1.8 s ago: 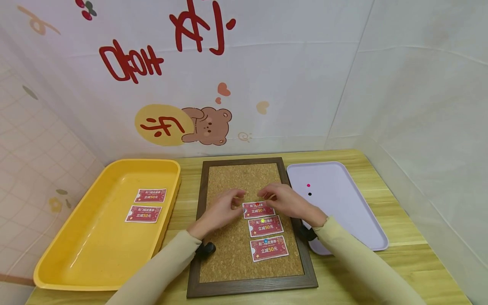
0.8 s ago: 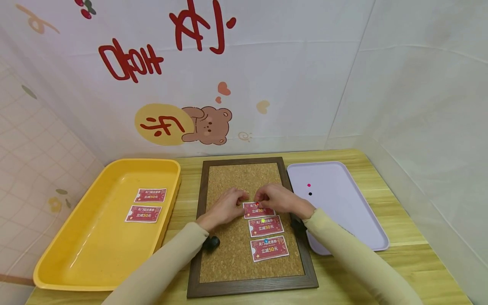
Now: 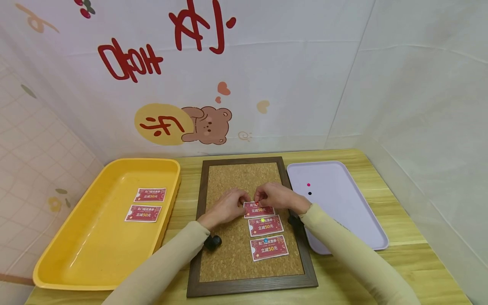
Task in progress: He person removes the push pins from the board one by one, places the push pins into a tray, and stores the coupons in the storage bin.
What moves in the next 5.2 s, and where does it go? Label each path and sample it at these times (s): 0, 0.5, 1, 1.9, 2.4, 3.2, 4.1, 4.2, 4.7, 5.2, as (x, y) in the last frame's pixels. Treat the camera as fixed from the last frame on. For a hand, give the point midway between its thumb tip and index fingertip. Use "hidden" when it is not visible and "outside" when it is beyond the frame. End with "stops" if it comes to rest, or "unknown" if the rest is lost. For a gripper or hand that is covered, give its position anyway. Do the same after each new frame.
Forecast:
red coupon: (259, 209) (259, 209) (258, 210) (259, 210) (259, 210) (258, 210) (257, 208) (256, 208) (254, 202) (253, 202)
red push pin: (258, 203) (257, 203) (257, 203) (257, 203) (257, 203) (257, 203) (258, 199) (257, 197) (260, 194) (269, 192)
left hand: (247, 208) (247, 207) (246, 207) (247, 206) (247, 207) (247, 207) (245, 203) (244, 201) (242, 197) (240, 195)
right hand: (258, 205) (258, 206) (258, 206) (258, 205) (258, 206) (258, 206) (259, 200) (259, 199) (261, 195) (271, 195)

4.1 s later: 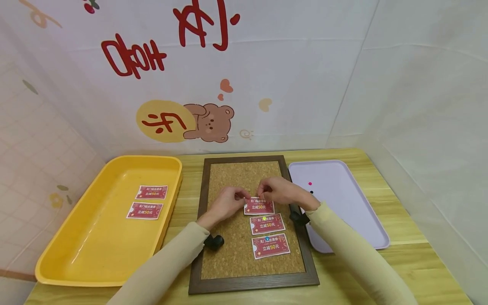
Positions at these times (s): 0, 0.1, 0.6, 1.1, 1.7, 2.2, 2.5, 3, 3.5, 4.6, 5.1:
red coupon: (259, 206) (258, 205) (256, 199) (255, 199) (247, 197) (226, 189) (213, 188) (189, 185) (174, 187) (145, 200) (142, 206)
red push pin: (260, 197) (259, 195) (262, 191) (272, 189) (284, 188) (295, 186) (301, 184) (311, 183) (320, 182) (325, 185) (324, 185)
left hand: (247, 201) (246, 198) (244, 194) (243, 192) (233, 189) (210, 182) (195, 181) (170, 179) (152, 181) (125, 194) (125, 200)
right hand: (261, 197) (261, 196) (263, 192) (273, 192) (287, 190) (297, 187) (303, 186) (315, 185) (323, 184) (329, 187) (328, 187)

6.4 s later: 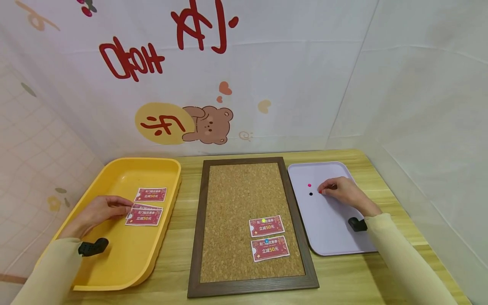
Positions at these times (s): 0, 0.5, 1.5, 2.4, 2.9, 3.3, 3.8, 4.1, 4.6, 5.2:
left hand: (128, 209) (129, 193) (182, 194) (227, 213) (241, 219) (245, 219) (253, 222) (255, 224) stops
right hand: (323, 192) (320, 189) (304, 196) (284, 211) (276, 215) (271, 218) (265, 219) stops

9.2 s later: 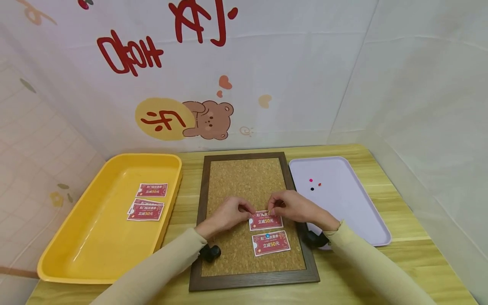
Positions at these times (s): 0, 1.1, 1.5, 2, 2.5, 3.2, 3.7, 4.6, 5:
red coupon: (265, 219) (253, 211) (245, 206) (229, 199) (208, 195) (177, 188) (159, 189) (144, 195) (143, 198)
yellow push pin: (269, 211) (277, 201) (285, 198) (295, 194) (304, 190) (315, 186) (321, 184) (328, 185) (327, 187)
left hand: (253, 217) (240, 205) (231, 200) (213, 193) (193, 189) (160, 184) (142, 185) (127, 192) (126, 195)
right hand: (270, 214) (279, 202) (286, 199) (298, 195) (307, 191) (318, 187) (325, 186) (331, 186) (330, 189)

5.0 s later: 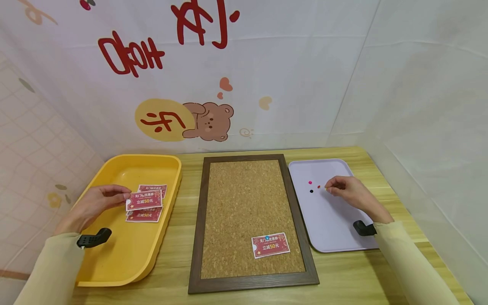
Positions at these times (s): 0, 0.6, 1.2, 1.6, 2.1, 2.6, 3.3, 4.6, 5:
left hand: (125, 197) (129, 200) (130, 201) (129, 190) (143, 181) (170, 189) (213, 213) (249, 241) (251, 243)
right hand: (329, 191) (327, 194) (326, 194) (324, 191) (315, 192) (301, 203) (285, 216) (268, 237) (267, 240)

